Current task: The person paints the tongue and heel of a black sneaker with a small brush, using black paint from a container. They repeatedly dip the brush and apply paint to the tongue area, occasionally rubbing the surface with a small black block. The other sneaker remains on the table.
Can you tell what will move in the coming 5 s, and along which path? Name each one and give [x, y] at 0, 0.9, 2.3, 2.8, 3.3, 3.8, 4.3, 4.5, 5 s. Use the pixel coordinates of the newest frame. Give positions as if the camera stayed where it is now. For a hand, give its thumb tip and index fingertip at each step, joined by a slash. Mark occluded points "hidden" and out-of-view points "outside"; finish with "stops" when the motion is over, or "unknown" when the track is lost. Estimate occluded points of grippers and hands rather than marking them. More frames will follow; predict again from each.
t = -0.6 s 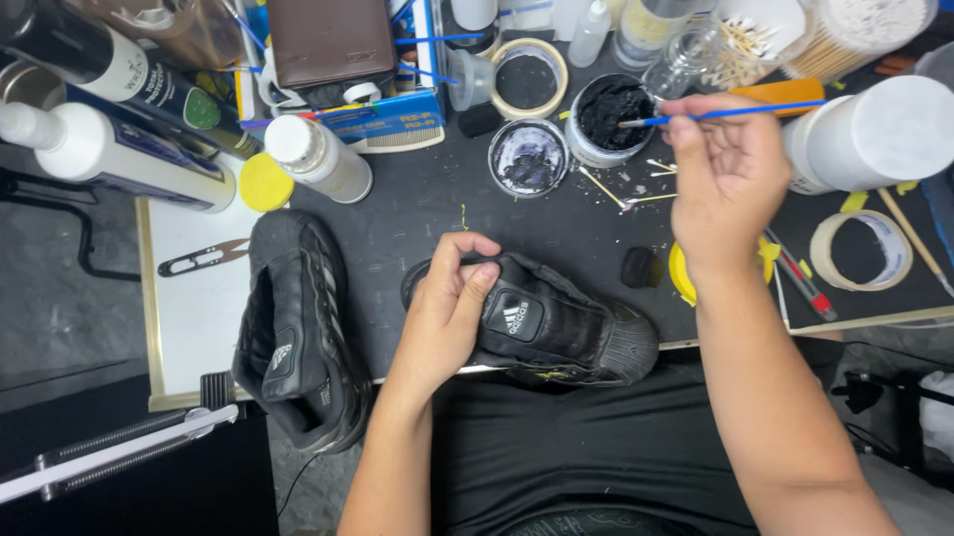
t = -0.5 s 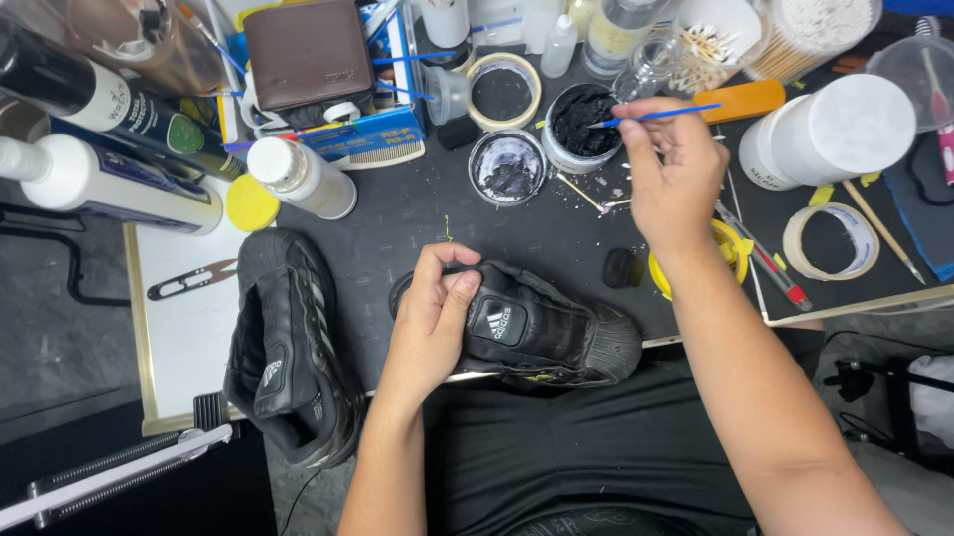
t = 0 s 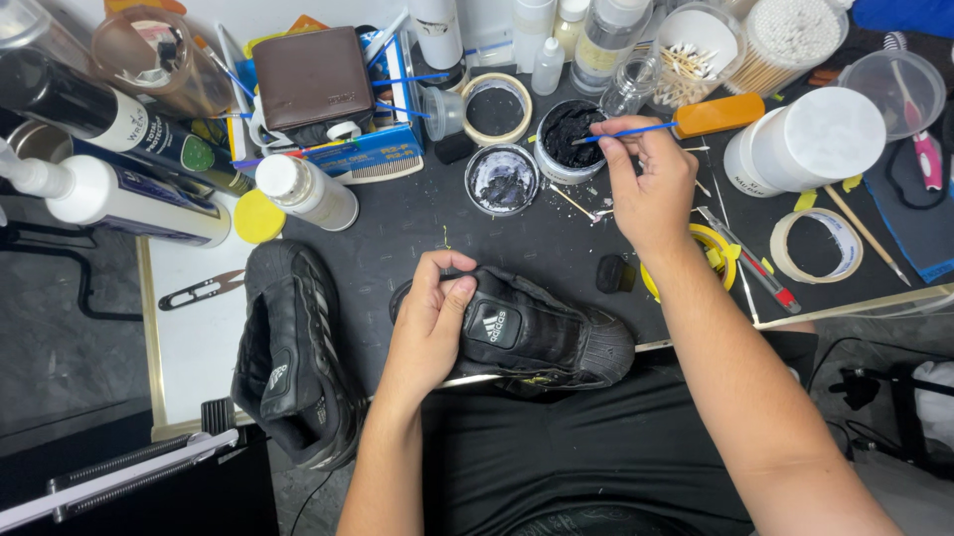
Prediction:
small blue paintbrush: [626, 132] [592, 331] [588, 346] [590, 352] [587, 347] [583, 354] [585, 344] [584, 335] [583, 349]
right hand: [608, 138]/[606, 126] [550, 339]/[571, 321] [542, 343]/[565, 333] [537, 348]/[561, 339] [532, 345]/[558, 338] [528, 348]/[554, 343] [530, 345]/[549, 338] [529, 338]/[550, 328] [528, 349]/[549, 342]

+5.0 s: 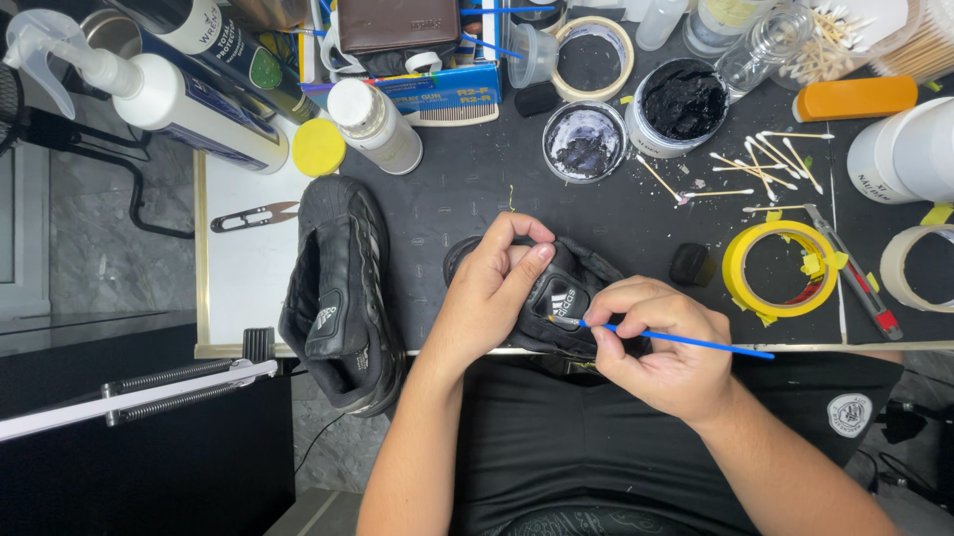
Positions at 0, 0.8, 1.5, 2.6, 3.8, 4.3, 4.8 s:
small blue paintbrush: [662, 337] [666, 338] [650, 330] [756, 119] [683, 344] [676, 363] [683, 357]
black Adidas sneaker: [563, 301] [564, 299] [560, 300] [592, 302] [566, 304] stops
right hand: [596, 325]/[626, 323] [596, 322]/[629, 322] [587, 320]/[618, 317] [716, 106]/[729, 105] [629, 331]/[659, 327] [623, 347]/[654, 344] [625, 340]/[657, 337]

